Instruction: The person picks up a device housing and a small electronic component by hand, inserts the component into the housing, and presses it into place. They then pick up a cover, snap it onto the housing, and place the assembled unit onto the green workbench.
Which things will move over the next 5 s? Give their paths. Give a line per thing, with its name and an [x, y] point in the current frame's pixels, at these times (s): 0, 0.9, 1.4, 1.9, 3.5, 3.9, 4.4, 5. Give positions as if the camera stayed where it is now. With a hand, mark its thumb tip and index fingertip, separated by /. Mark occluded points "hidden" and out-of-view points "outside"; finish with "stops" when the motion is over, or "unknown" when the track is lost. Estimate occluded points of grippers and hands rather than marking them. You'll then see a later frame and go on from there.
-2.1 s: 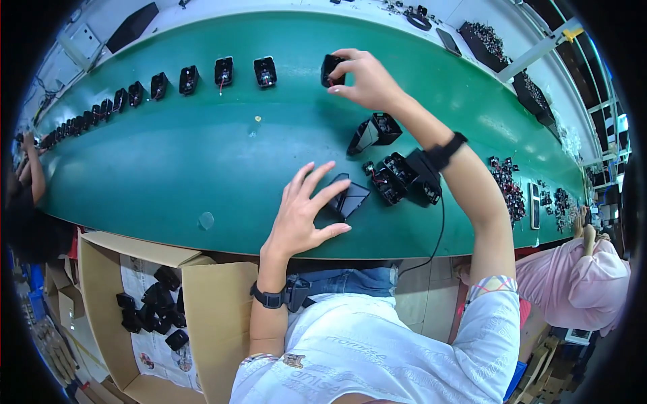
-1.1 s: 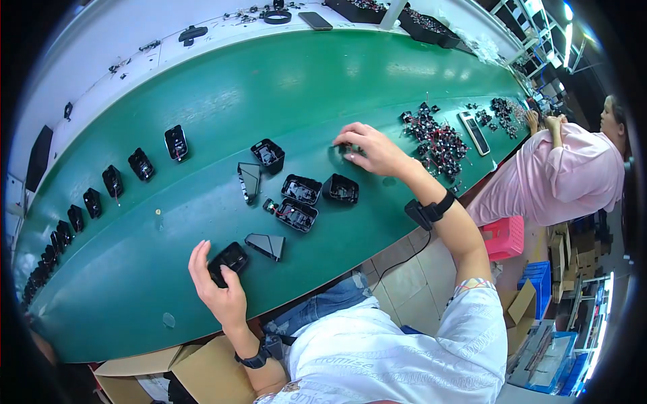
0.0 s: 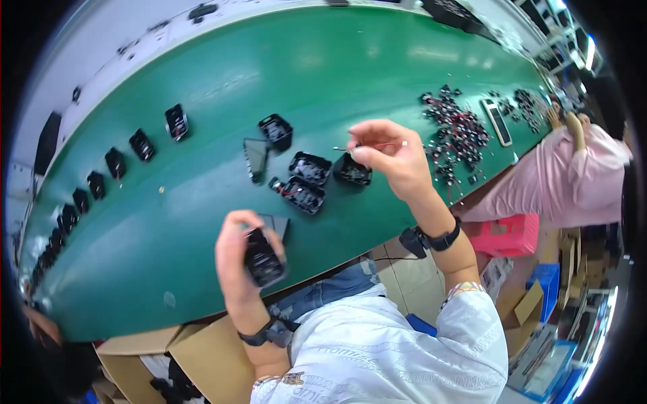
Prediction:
black plastic device housing: [263, 258] [296, 268] [273, 262] [271, 262] [243, 239] [234, 246] [175, 136] [174, 123]
black plastic device housing: [277, 227] [277, 227] [277, 227] [277, 227] [277, 227] [277, 227] [277, 227] [265, 235]
small component with red wire: [357, 147] [307, 237] [301, 256] [288, 269] hidden hidden hidden hidden
left hand: [233, 227]/[256, 223] [284, 227]/[309, 239] [244, 224]/[277, 223] [242, 226]/[275, 225] [236, 222]/[236, 209] [232, 230]/[235, 209] [240, 228]/[219, 210] [275, 241]/[254, 211]
right hand: [352, 157]/[352, 139] [313, 234]/[313, 229] [306, 263]/[301, 254] [303, 268]/[294, 267] [280, 234]/[277, 232] [272, 245]/[269, 245] [199, 155]/[195, 138] [245, 111]/[230, 88]

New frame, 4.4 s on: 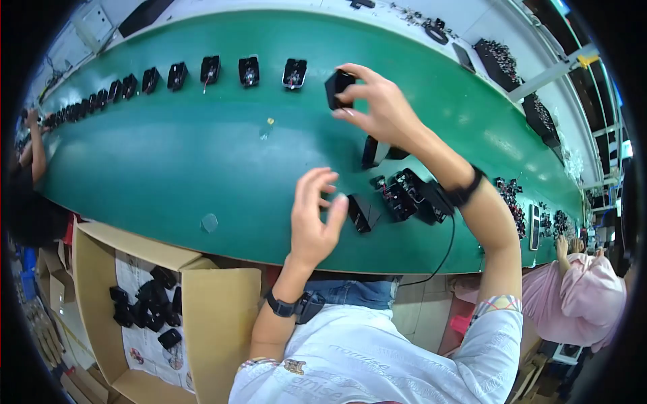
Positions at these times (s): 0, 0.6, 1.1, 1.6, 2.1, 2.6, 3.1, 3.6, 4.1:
black plastic device housing: [340, 90] [328, 78] stops
black plastic device housing: [362, 213] [352, 219] [343, 227] [344, 223] [379, 233] [374, 235] [377, 240] [376, 242] [369, 253]
small component with red wire: [447, 188] [447, 188] [447, 188] [446, 189] [430, 226] [391, 241] [396, 236] [387, 234] [397, 246]
left hand: [345, 201]/[334, 174] [356, 228]/[359, 194] [359, 241]/[352, 188] [354, 239]/[354, 195] [387, 266]/[379, 198] [383, 265]/[380, 202] [387, 272]/[382, 205] [385, 266]/[384, 210] [369, 278]/[376, 219]
right hand: [342, 120]/[347, 104] [392, 114]/[390, 88] [474, 225]/[476, 218] [447, 192]/[447, 183] [433, 230]/[434, 222] [394, 247]/[400, 241] [399, 242]/[409, 237] [390, 241]/[400, 238] [401, 252]/[410, 246]

